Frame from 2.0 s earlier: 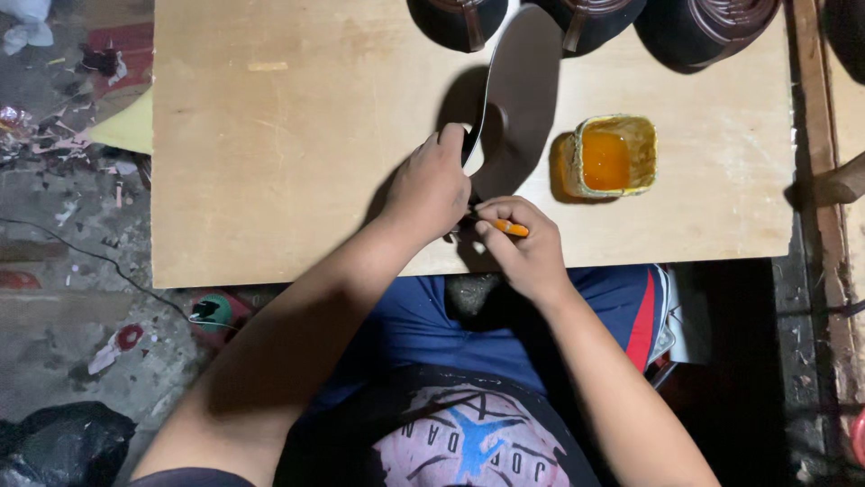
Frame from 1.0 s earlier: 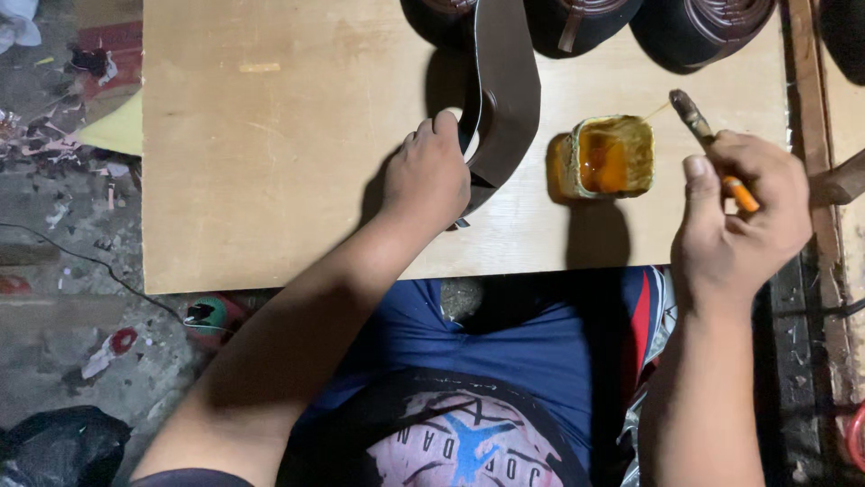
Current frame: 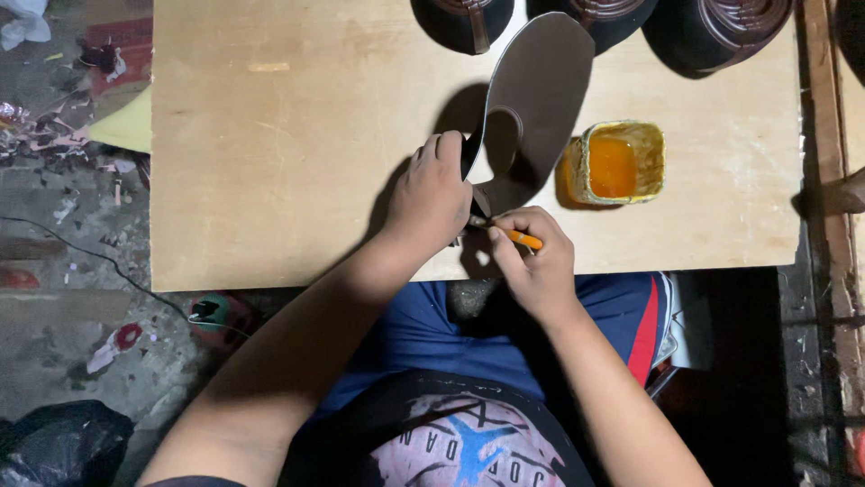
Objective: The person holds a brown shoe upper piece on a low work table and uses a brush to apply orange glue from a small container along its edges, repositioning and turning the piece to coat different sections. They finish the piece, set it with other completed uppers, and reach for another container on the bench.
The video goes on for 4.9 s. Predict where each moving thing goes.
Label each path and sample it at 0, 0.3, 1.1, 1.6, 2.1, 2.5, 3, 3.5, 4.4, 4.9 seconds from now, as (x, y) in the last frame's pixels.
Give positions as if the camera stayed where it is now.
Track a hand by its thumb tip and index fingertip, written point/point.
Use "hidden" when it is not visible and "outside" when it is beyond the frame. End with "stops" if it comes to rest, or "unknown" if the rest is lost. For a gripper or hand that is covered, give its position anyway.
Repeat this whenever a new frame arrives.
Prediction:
orange-handled glue brush: (503, 231) (489, 248) (420, 242) (401, 239) (414, 235) (423, 256) (480, 280) (467, 352) (657, 334) (635, 232)
black shoe upper with brown lining: (527, 122) (507, 118) (358, 147) (325, 143) (329, 149) (351, 155) (444, 177) (341, 281) outside outside
left hand: (455, 182)/(456, 149) (444, 186)/(438, 151) (376, 195)/(370, 180) (346, 193)/(347, 185) (356, 204)/(361, 188) (367, 200)/(371, 198) (403, 223)/(378, 202) (353, 328)/(361, 326) outside unknown
right hand: (495, 232)/(503, 227) (482, 248)/(490, 244) (418, 250)/(420, 243) (400, 248)/(401, 243) (417, 244)/(416, 239) (421, 267)/(423, 265) (478, 282)/(484, 280) (483, 355)/(485, 346) (823, 349)/(753, 365) unknown

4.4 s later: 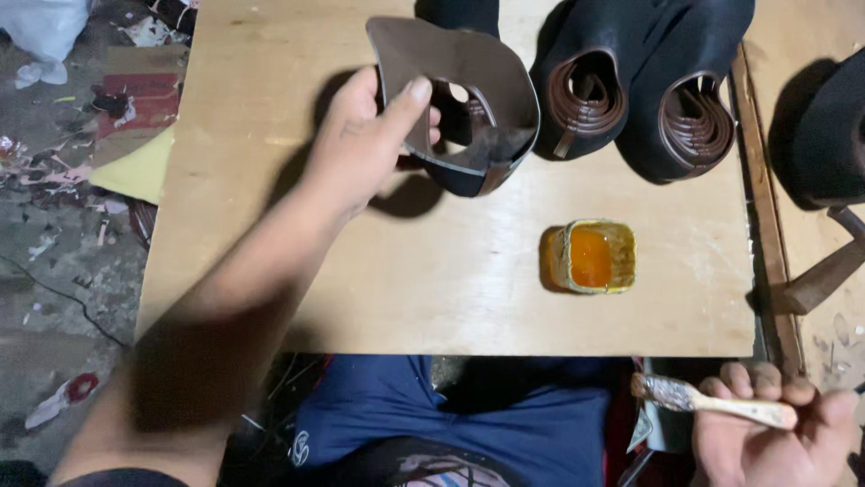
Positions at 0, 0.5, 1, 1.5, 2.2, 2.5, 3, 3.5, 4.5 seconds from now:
orange-handled glue brush: (714, 402) (674, 319) (651, 270) (636, 238) (603, 155) (597, 133) (553, 80) (509, 75) (524, 63)
black shoe upper with brown lining: (457, 103) outside outside outside hidden hidden hidden hidden hidden
black shoe upper with brown lining: (459, 16) (459, 16) (459, 16) (459, 16) (511, 9) (494, 56) (510, 65) (466, 62) (460, 86)

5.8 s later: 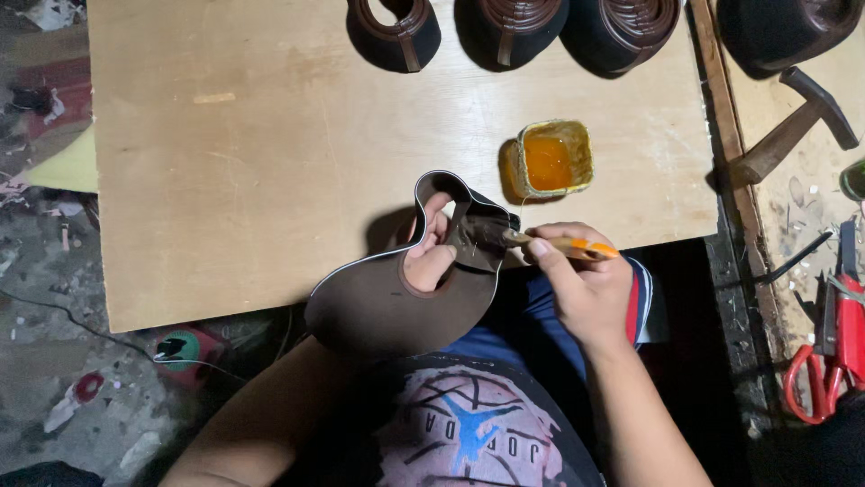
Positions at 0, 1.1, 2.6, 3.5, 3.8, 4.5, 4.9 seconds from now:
orange-handled glue brush: (547, 243) (540, 218) (529, 243) (541, 247) (547, 248) (533, 255) (553, 264)
black shoe upper with brown lining: (412, 271) (420, 220) (415, 242) (401, 249) (399, 256) (416, 262) (431, 274)
left hand: (470, 256)/(466, 211) (474, 232)/(492, 204) (464, 255)/(493, 218) (444, 260)/(461, 203) (446, 258)/(461, 204) (454, 262)/(468, 210) (467, 248)/(474, 212)
right hand: (538, 249)/(538, 238) (536, 224)/(541, 207) (530, 256)/(537, 238) (533, 254)/(537, 240) (537, 255)/(541, 243) (538, 267)/(543, 254) (549, 273)/(556, 263)

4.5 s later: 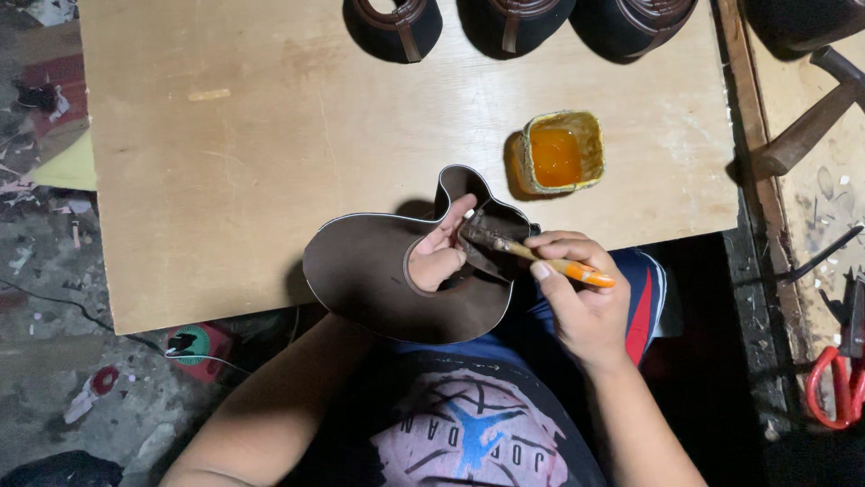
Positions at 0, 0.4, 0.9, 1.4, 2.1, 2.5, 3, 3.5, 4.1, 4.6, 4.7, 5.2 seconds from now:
orange-handled glue brush: (538, 257) (560, 266) (561, 260) (584, 159) (500, 220) (485, 222) (525, 205) (513, 216) (519, 221) (498, 252) (507, 252) (510, 269)
black shoe upper with brown lining: (416, 261) (430, 277) (454, 282) (468, 211) (437, 184) (464, 206) (473, 160) (490, 157) (489, 163) (481, 196) (481, 213) (485, 227)
left hand: (456, 260)/(471, 205) (468, 249)/(475, 210) (477, 244)/(484, 213) (448, 194)/(453, 181) (452, 200)/(483, 179) (447, 211)/(468, 194) (464, 186)/(453, 196) (477, 194)/(467, 196) (479, 196)/(467, 198) (468, 211)/(461, 204) (466, 216)/(458, 204) (467, 222)/(456, 211)
right hand: (543, 269)/(549, 256) (555, 276)/(562, 265) (554, 264)/(561, 256) (575, 159)/(587, 146) (499, 230)/(507, 218) (484, 230)/(489, 220) (512, 215)/(517, 205) (497, 224)/(499, 215) (503, 226)/(511, 217) (484, 249)/(484, 241) (487, 258)/(484, 250) (491, 267)/(494, 259)

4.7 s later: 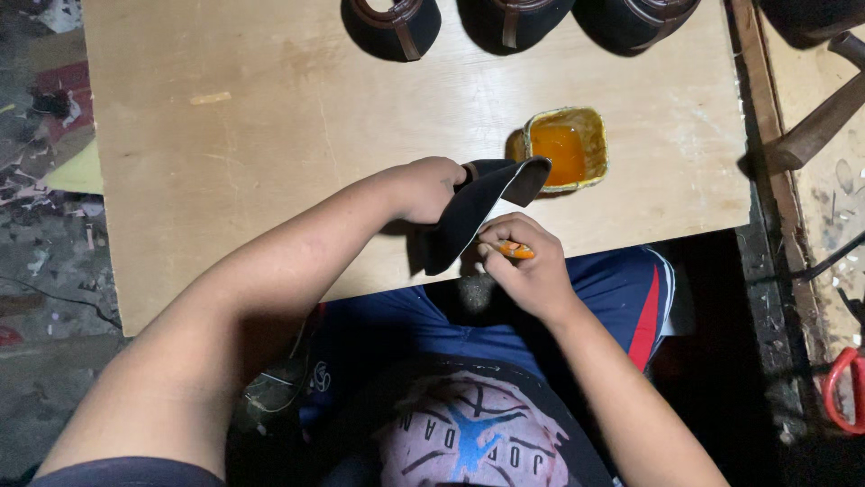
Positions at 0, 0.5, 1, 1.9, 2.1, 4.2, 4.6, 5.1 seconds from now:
orange-handled glue brush: (506, 249) (509, 266) (503, 246) (479, 241) (483, 254) hidden (430, 28) (434, 98)
black shoe upper with brown lining: (480, 210) (486, 223) (479, 194) (446, 214) (438, 213) outside stops
black shoe upper with brown lining: (392, 26) (392, 26) (392, 26) (392, 26) (392, 26) (392, 26) outside outside
left hand: (465, 212)/(457, 200) (466, 219)/(455, 207) (467, 209)/(458, 202) (431, 222)/(456, 209) (429, 223)/(462, 201) (316, 96)/(311, 76) (313, 103)/(303, 82) (338, 208)/(323, 195)
right hand: (485, 255)/(482, 247) (490, 264)/(493, 256) (489, 249)/(492, 237) (486, 237)/(479, 235) (507, 246)/(500, 243) unknown

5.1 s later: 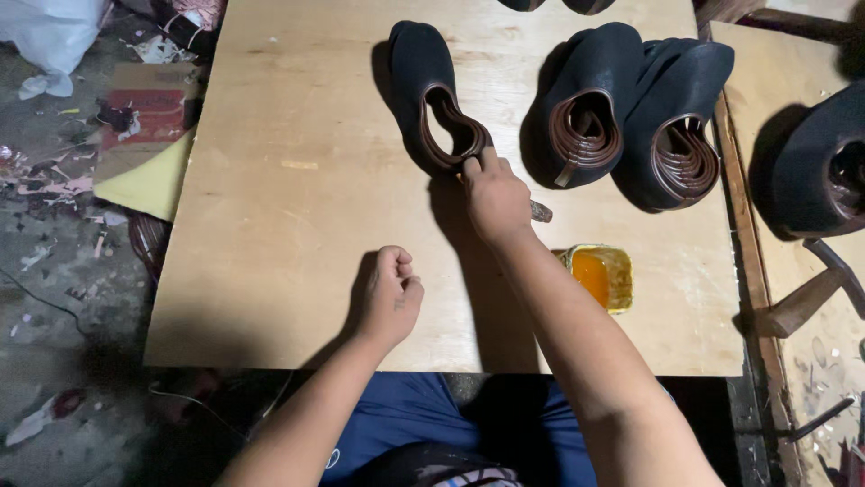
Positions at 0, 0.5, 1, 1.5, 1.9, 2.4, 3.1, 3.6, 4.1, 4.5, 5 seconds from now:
orange-handled glue brush: (520, 206) (531, 239) (560, 349) (576, 343) (558, 348) (576, 334) (541, 334) (649, 344) (643, 293) (672, 302) (648, 367)
black shoe upper with brown lining: (438, 100) (494, 125) (472, 246) (440, 266) (419, 284) (404, 302) (479, 313) (488, 295) (472, 268) (494, 288) (459, 251)
left hand: (416, 276)/(406, 262) (414, 278)/(410, 262) (455, 321)/(451, 300) (452, 342)/(456, 335) (480, 337)/(477, 318) (486, 337)/(483, 323) (507, 351)/(512, 317) (504, 307)/(496, 285) (504, 299)/(508, 279) (521, 321)/(523, 282) (508, 286)/(522, 257)
right hand: (475, 184)/(473, 174) (503, 217)/(503, 212) (533, 334)/(542, 320) (550, 340)/(539, 331) (523, 345)/(522, 337) (539, 330)/(546, 327) (528, 332)/(533, 319) (656, 322)/(645, 320) (630, 297)/(648, 288) (663, 300)/(682, 304) (649, 373)/(655, 366)

